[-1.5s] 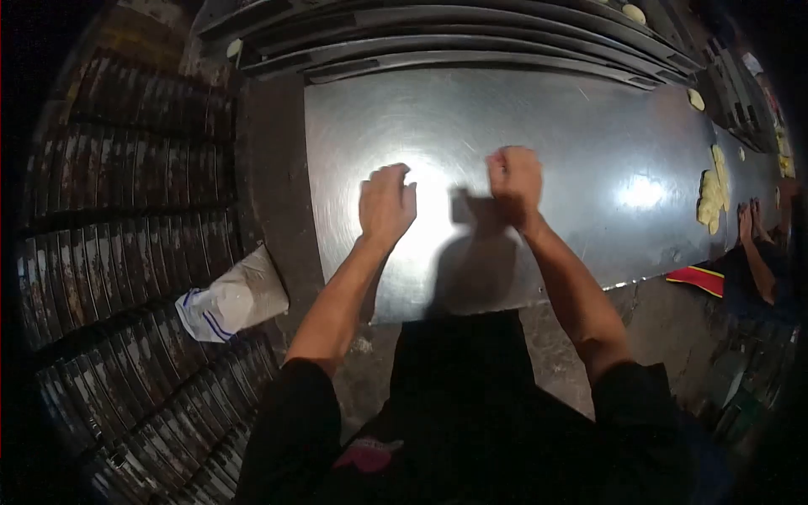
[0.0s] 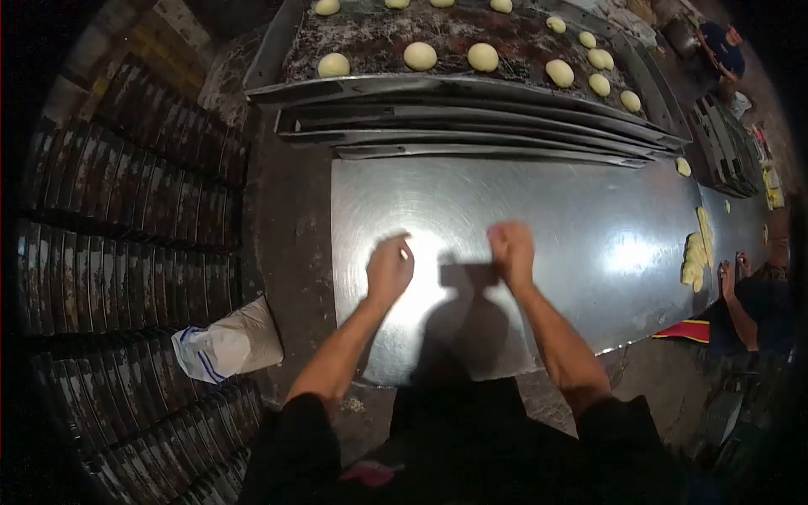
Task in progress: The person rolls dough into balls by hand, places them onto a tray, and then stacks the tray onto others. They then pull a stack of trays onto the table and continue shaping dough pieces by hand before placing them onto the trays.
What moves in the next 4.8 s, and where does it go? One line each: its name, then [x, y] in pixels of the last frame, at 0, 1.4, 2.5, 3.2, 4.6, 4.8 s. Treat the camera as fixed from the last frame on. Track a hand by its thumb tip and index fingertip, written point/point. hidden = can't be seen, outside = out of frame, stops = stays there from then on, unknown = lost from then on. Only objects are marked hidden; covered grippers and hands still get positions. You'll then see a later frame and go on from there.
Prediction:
dough ball: [403, 254] [351, 30] [345, 27] stops
clump of cut dough pieces: [693, 260] [693, 260] [687, 258] [650, 242] [650, 254] [650, 254]
left hand: [399, 252]/[398, 242] [343, 15]/outside [634, 256]/[638, 244] [640, 234]/[632, 225] [403, 327]/[393, 321] [457, 313]/[450, 302]
right hand: [498, 242]/[503, 241] [414, 19]/[410, 6] [700, 256]/[702, 263] [669, 249]/[674, 231] [523, 321]/[511, 300] [518, 314]/[521, 314]

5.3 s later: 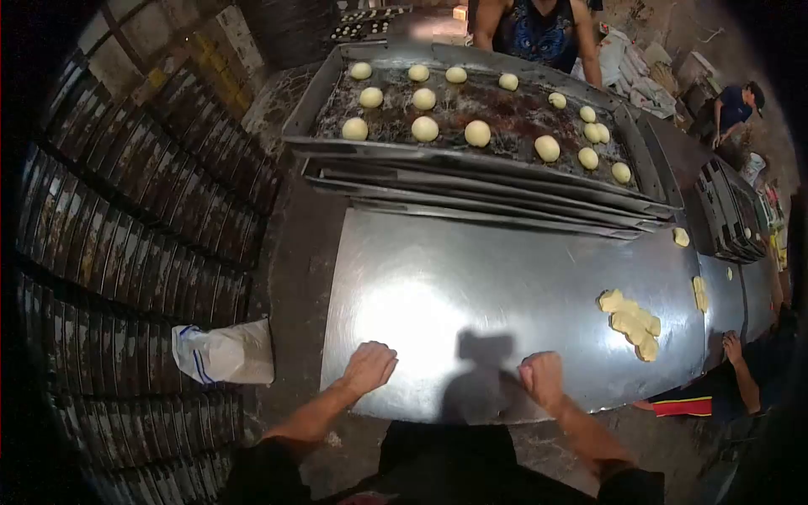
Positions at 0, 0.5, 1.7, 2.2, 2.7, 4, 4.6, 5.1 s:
dough ball: hidden hidden [417, 308] [371, 189] [402, 146] [393, 142] stops
dough ball: hidden hidden hidden [465, 223] [456, 148] stops
left hand: [399, 360]/[398, 355] [411, 301]/[409, 295] [420, 315]/[419, 298] [369, 190]/[333, 149] [440, 135]/[438, 123] [380, 311]/[377, 308] [405, 337]/[409, 328] [379, 301]/[384, 293]
right hand: [510, 373]/[518, 369] [508, 299]/[514, 301] [496, 321]/[496, 311] [457, 231]/[467, 198] [490, 179]/[491, 166] [492, 324]/[498, 323] [488, 340]/[495, 339] [504, 324]/[511, 327]

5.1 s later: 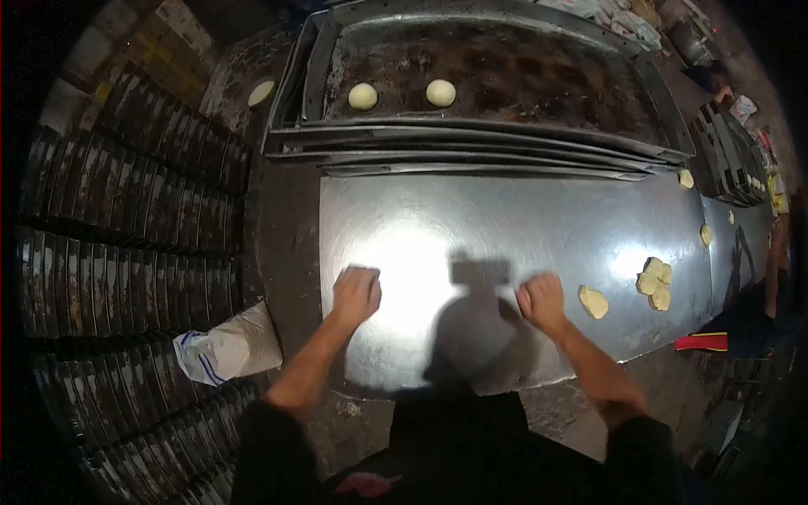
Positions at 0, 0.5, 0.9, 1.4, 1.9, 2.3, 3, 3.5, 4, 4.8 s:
dough ball: hidden [409, 264] [409, 267] [454, 183] [506, 86] stops
left hand: [375, 281]/[379, 271] [410, 265]/[411, 254] [405, 262]/[408, 250] [401, 293]/[405, 264] [545, 80]/[547, 57] [602, 308]/[602, 292] [429, 304]/[426, 297] [472, 248]/[469, 241] [450, 288]/[458, 282] [428, 282]/[431, 276]
right hand: [518, 287]/[525, 289] [487, 261]/[491, 259] [496, 279]/[498, 273] [503, 310]/[507, 285] [586, 105]/[583, 89] [649, 287]/[655, 277] [536, 301]/[538, 291] [531, 236]/[537, 242] [523, 277]/[527, 278] [552, 306]/[554, 302]

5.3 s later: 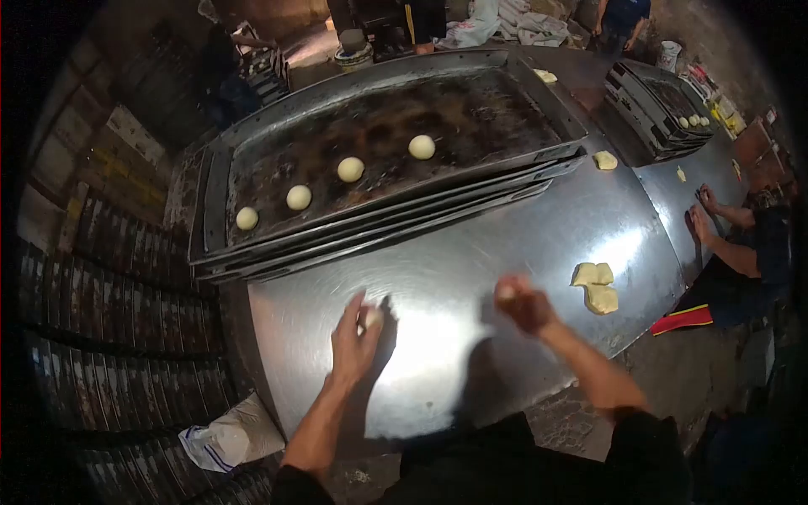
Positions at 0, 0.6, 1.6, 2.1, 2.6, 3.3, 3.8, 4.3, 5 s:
dough ball: [370, 317] [472, 129] stops
dough ball: [506, 293] [527, 124] stops
dough ball: hidden hidden [337, 412] hidden hidden hidden hidden [319, 377] [272, 254]
dough ball: hidden hidden [443, 372] hidden hidden hidden hidden hidden [289, 161]
left hand: [376, 319]/[363, 293] [569, 198]/[574, 187] [352, 417]/[342, 402] [355, 399]/[352, 393] [332, 365]/[327, 360] [309, 381]/[308, 378] [298, 359]/[295, 350] [319, 380]/[309, 362] [252, 174]/[245, 158]
right hand: [504, 300]/[502, 283] [610, 194]/[611, 188] [435, 366]/[434, 361] [422, 363]/[423, 352] [410, 335]/[413, 330] [430, 352]/[432, 349] [406, 337]/[408, 332] [393, 353]/[389, 345] [300, 185]/[292, 170]

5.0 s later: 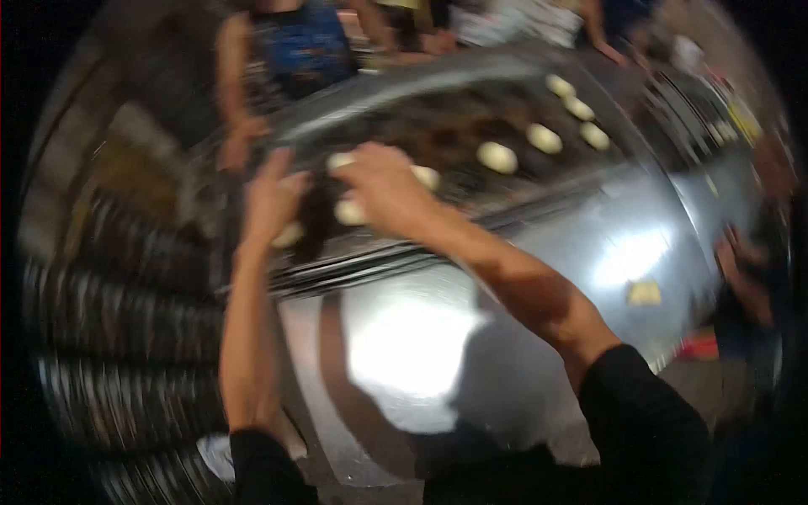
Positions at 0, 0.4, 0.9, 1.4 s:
dough ball: [321, 271] [298, 186] stops
cut dough piece: [638, 293] [632, 294] [387, 437] [390, 391]
cut dough piece: [653, 293] [647, 290] [512, 407] hidden
left hand: [300, 180]/[290, 160] [497, 354]/[498, 337] [404, 441]/[396, 421] [389, 404]/[386, 395]
right hand: [368, 198]/[357, 179] [645, 290]/[650, 287] [503, 397]/[509, 383] [457, 371]/[461, 369]

